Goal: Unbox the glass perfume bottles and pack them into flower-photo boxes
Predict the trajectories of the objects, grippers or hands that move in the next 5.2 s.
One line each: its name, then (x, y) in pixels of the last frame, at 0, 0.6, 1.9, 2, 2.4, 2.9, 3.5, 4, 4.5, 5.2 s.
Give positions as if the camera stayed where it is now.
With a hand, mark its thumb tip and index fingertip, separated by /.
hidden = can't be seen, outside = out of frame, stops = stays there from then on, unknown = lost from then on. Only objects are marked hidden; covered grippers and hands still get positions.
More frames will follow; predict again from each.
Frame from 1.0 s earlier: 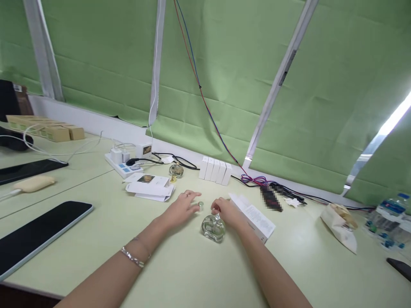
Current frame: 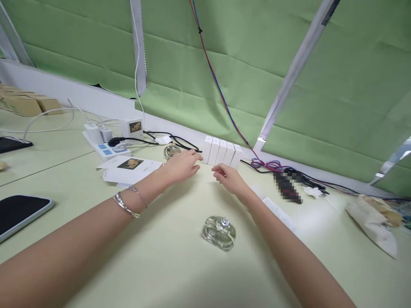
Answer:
round glass perfume bottle: (219, 233) (221, 197) (191, 160) stops
white box with light green flower photo: (280, 216) (280, 216) (245, 218) (231, 219) (259, 221) (270, 226) (270, 226) (256, 219) (245, 246) (233, 235)
white cardboard insert: hidden hidden (225, 197) (212, 194) (207, 171) (216, 196) (99, 243) (95, 225) (99, 257) (99, 257)
left hand: (197, 167)/(201, 161) (195, 202)/(202, 201) (209, 199)/(208, 204) (210, 197)/(206, 200) (199, 173)/(198, 174) (210, 189)/(199, 169) (64, 241)/(77, 213) (112, 229)/(117, 204) (215, 283)/(222, 253) outside
right hand: (217, 175)/(212, 173) (227, 202)/(225, 194) (244, 225)/(248, 195) (232, 230)/(235, 200) (247, 212)/(250, 193) (231, 215)/(229, 209) (243, 215)/(237, 216) (258, 236)/(259, 204) (253, 239)/(222, 226) (243, 244)/(232, 222)

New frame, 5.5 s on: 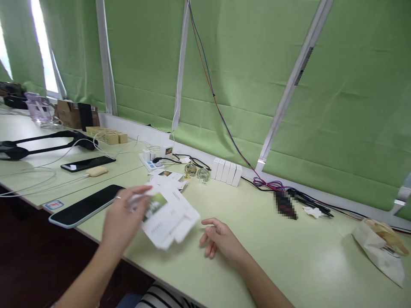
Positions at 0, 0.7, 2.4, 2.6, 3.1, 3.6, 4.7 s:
white box with light green flower photo: (164, 214) (143, 199) (146, 192) stops
white box with dark green flower photo: (215, 169) (215, 169) (217, 153) (223, 156) (228, 211) (230, 209) (228, 214)
left hand: (151, 194)/(150, 188) (146, 199)/(148, 195) (219, 155)/(222, 145) (226, 161)/(228, 147) (231, 203)/(224, 191) (229, 203)/(222, 195) (229, 207)/(228, 202)

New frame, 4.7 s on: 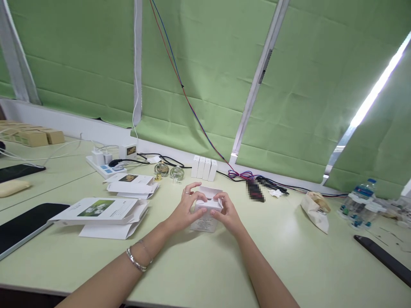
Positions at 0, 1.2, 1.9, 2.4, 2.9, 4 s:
white box with dark green flower photo: (205, 214) (206, 212) (202, 207) (204, 207) (226, 200) (227, 206)
small clear bottle cap: hidden hidden hidden hidden (191, 192) (201, 178)
left hand: (206, 207)/(205, 202) (199, 204)/(204, 208) (195, 198)/(200, 196) (195, 203)/(197, 201) (193, 196)/(195, 187) (191, 212)/(193, 207)
right hand: (212, 209)/(215, 201) (206, 211)/(216, 198) (202, 219)/(213, 186) (207, 223)/(208, 188) (219, 203)/(242, 187) (196, 182)/(195, 185)

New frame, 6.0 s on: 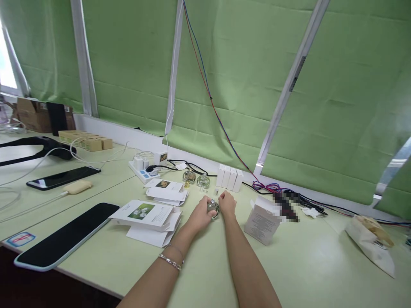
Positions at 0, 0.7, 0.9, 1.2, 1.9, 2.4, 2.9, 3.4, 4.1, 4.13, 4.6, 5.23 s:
white box with dark green flower photo: (262, 222) (262, 222) (262, 222) (262, 222) (251, 219) (247, 219) (262, 222) (268, 225) stops
round glass perfume bottle: (213, 209) (223, 178) (217, 186) (215, 186) (224, 187) stops
white cardboard insert: hidden hidden hidden hidden hidden (241, 212) (229, 199) (231, 203) (227, 208) (227, 206) (219, 216) (218, 218)
left hand: (213, 212)/(212, 205) (205, 222)/(206, 198) (206, 224)/(207, 200) (207, 223)/(209, 200) (230, 213)/(232, 199) (234, 213)/(232, 214) (217, 191)/(213, 192) (224, 203)/(216, 194) (219, 206)/(217, 195) (219, 206)/(216, 195) (212, 208)/(216, 202) (218, 231)/(219, 211)
right hand: (219, 192)/(221, 191) (223, 178)/(225, 173) (217, 178)/(220, 176) (213, 182)/(216, 176) (252, 232)/(253, 219) (253, 232)/(251, 210) (267, 216)/(267, 209) (245, 204)/(238, 208) (237, 215)/(236, 216) (238, 215)/(236, 216) (220, 227)/(217, 224) (223, 233)/(221, 220)

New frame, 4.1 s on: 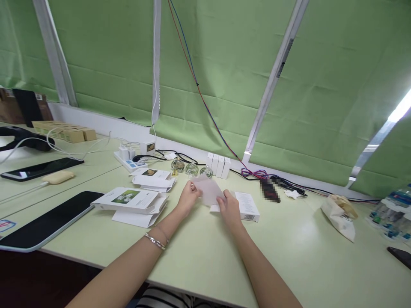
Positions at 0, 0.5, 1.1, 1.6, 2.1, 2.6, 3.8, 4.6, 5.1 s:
white box with dark green flower photo: (247, 206) (247, 206) (247, 206) (247, 206) (247, 206) (247, 206) (233, 188) (223, 187) (229, 191)
white cardboard insert: (208, 191) (201, 200) (200, 202) (203, 219) (211, 195) (202, 210) (186, 189) stops
left hand: (203, 192)/(201, 182) (196, 194)/(201, 188) (202, 214)/(204, 197) (210, 199)/(217, 194) (206, 192)/(206, 199) (209, 214)/(207, 201) (216, 200)/(216, 186) (214, 205)/(212, 207) (217, 207)/(219, 210)
right hand: (221, 199)/(218, 200) (204, 211)/(202, 208) (206, 216)/(206, 204) (219, 198)/(219, 202) (222, 197)/(219, 201) (222, 207)/(220, 204) (228, 190)/(246, 183) (227, 192)/(223, 191) (232, 192)/(225, 190)

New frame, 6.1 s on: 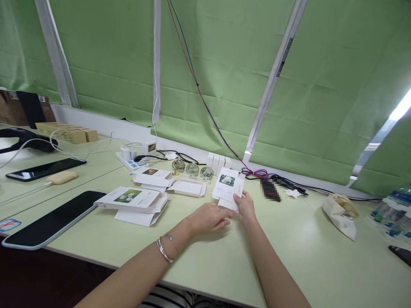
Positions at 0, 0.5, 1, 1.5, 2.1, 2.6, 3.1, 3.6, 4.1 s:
white box with dark green flower photo: (228, 187) (217, 206) (205, 180) (189, 187) (188, 185) (187, 183) (187, 187) (188, 189) (187, 183)
white perfume box: (210, 161) (210, 161) (210, 161) (210, 161) (208, 163) (217, 142) (235, 201) stops
left hand: (225, 220)/(230, 219) (209, 189)/(201, 178) (191, 178)/(184, 167) (198, 194)/(196, 185) (218, 207)/(218, 204) (201, 186)/(202, 176) (200, 186)/(197, 182) (202, 191)/(201, 185) (199, 181)/(202, 180)
right hand: (232, 194)/(238, 190) (227, 201)/(226, 193) (216, 182)/(217, 182) (213, 176)/(218, 174) (205, 166)/(208, 157) (217, 145)/(222, 134) (237, 209)/(235, 183) (232, 198)/(234, 184) (232, 200)/(239, 185)

